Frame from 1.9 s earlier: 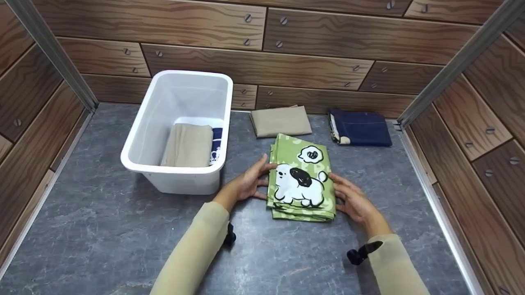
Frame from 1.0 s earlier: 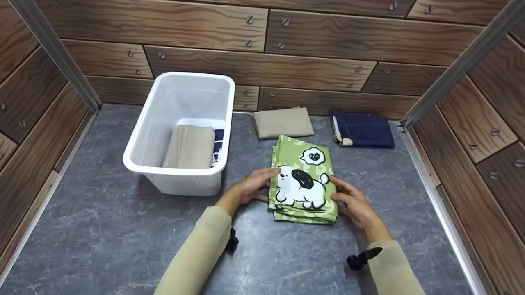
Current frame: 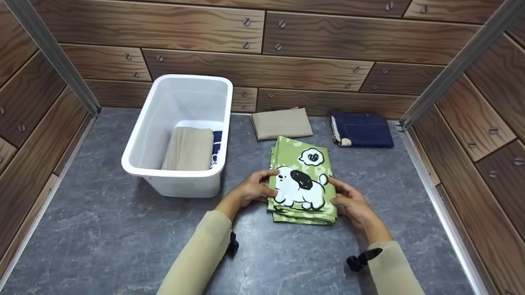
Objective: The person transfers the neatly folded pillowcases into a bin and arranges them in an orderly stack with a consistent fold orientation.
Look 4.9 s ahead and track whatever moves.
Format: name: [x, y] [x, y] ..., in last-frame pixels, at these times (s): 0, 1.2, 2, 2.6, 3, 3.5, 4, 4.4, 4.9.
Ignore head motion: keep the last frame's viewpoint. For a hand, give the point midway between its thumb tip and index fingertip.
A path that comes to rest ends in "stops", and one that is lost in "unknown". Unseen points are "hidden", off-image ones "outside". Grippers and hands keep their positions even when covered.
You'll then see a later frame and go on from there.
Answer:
green folded pillowcase with dog print: [301, 180] [300, 184] [300, 185] [300, 186] [302, 182] [303, 177] [303, 170] [298, 161] [289, 150]
left hand: [286, 187] [288, 182] [287, 184] [286, 183] [288, 179] [287, 173] [286, 167] [282, 161] [269, 150]
right hand: [334, 193] [336, 188] [333, 191] [335, 191] [337, 189] [340, 184] [341, 179] [340, 171] [329, 160]

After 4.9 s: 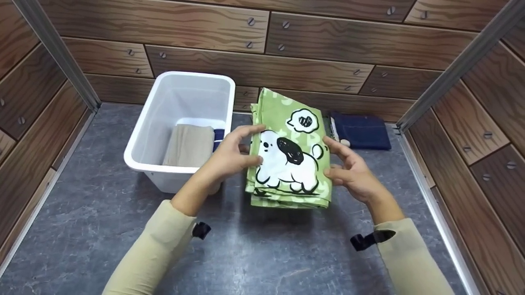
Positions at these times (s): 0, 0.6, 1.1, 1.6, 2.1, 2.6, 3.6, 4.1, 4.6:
green folded pillowcase with dog print: [290, 149] [268, 139] [252, 133] [235, 127] [224, 126] [213, 122] [195, 120] [190, 120] [189, 115]
left hand: [271, 149] [248, 140] [230, 134] [212, 128] [202, 127] [193, 123] [175, 119] [172, 118] [170, 113]
right hand: [330, 160] [312, 149] [297, 141] [281, 133] [270, 131] [260, 127] [241, 125] [237, 125] [234, 121]

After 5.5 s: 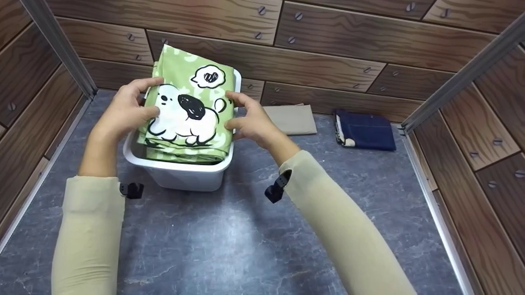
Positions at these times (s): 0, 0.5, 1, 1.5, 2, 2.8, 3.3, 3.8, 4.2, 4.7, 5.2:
green folded pillowcase with dog print: [189, 105] [189, 107] [190, 109] [190, 110] [189, 111] [193, 132] stops
left hand: [170, 102] [173, 103] [174, 105] [175, 107] [175, 108] [177, 105] [209, 118] [272, 150] [293, 158] [294, 151] [287, 147]
right hand: [235, 115] [234, 115] [233, 115] [233, 115] [233, 115] [252, 111] [280, 120] [302, 133] [312, 140] [310, 142] [305, 143]

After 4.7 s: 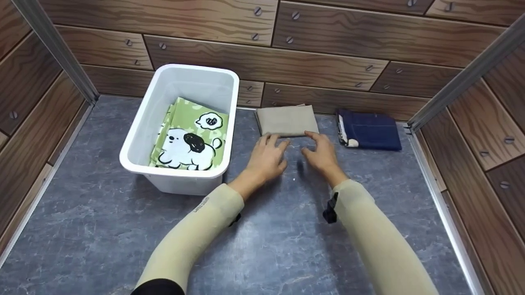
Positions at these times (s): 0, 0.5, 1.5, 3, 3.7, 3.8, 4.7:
beige folded pillowcase: [287, 120] [287, 120] [289, 118] [284, 140] [286, 153] [286, 155] [283, 158]
right hand: [311, 144] [306, 145] [295, 143] [295, 165] [297, 176] [298, 177] [292, 172]

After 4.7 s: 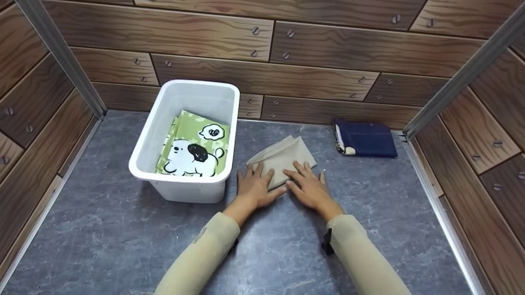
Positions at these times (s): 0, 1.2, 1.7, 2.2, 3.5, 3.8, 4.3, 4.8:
beige folded pillowcase: [281, 161] [282, 166] [280, 173] [277, 171] [280, 175] [281, 175] stops
left hand: [287, 181] [287, 191] [293, 208] [289, 209] [264, 172] [264, 171] [265, 169] [271, 169]
right hand: [292, 179] [291, 197] [297, 185] [276, 172] [319, 168] stops

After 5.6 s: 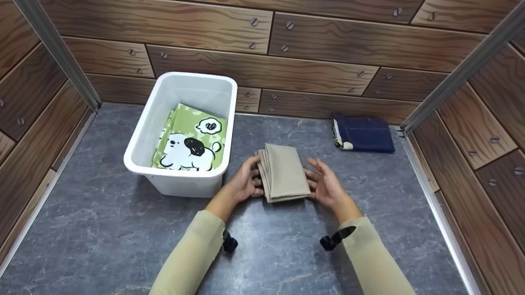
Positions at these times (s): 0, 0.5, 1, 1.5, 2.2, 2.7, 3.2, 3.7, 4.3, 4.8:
left hand: [270, 162] [268, 158] [275, 161] [277, 168] [279, 178] stops
right hand: [318, 164] [318, 165] [312, 166] [309, 171] [304, 182] stops

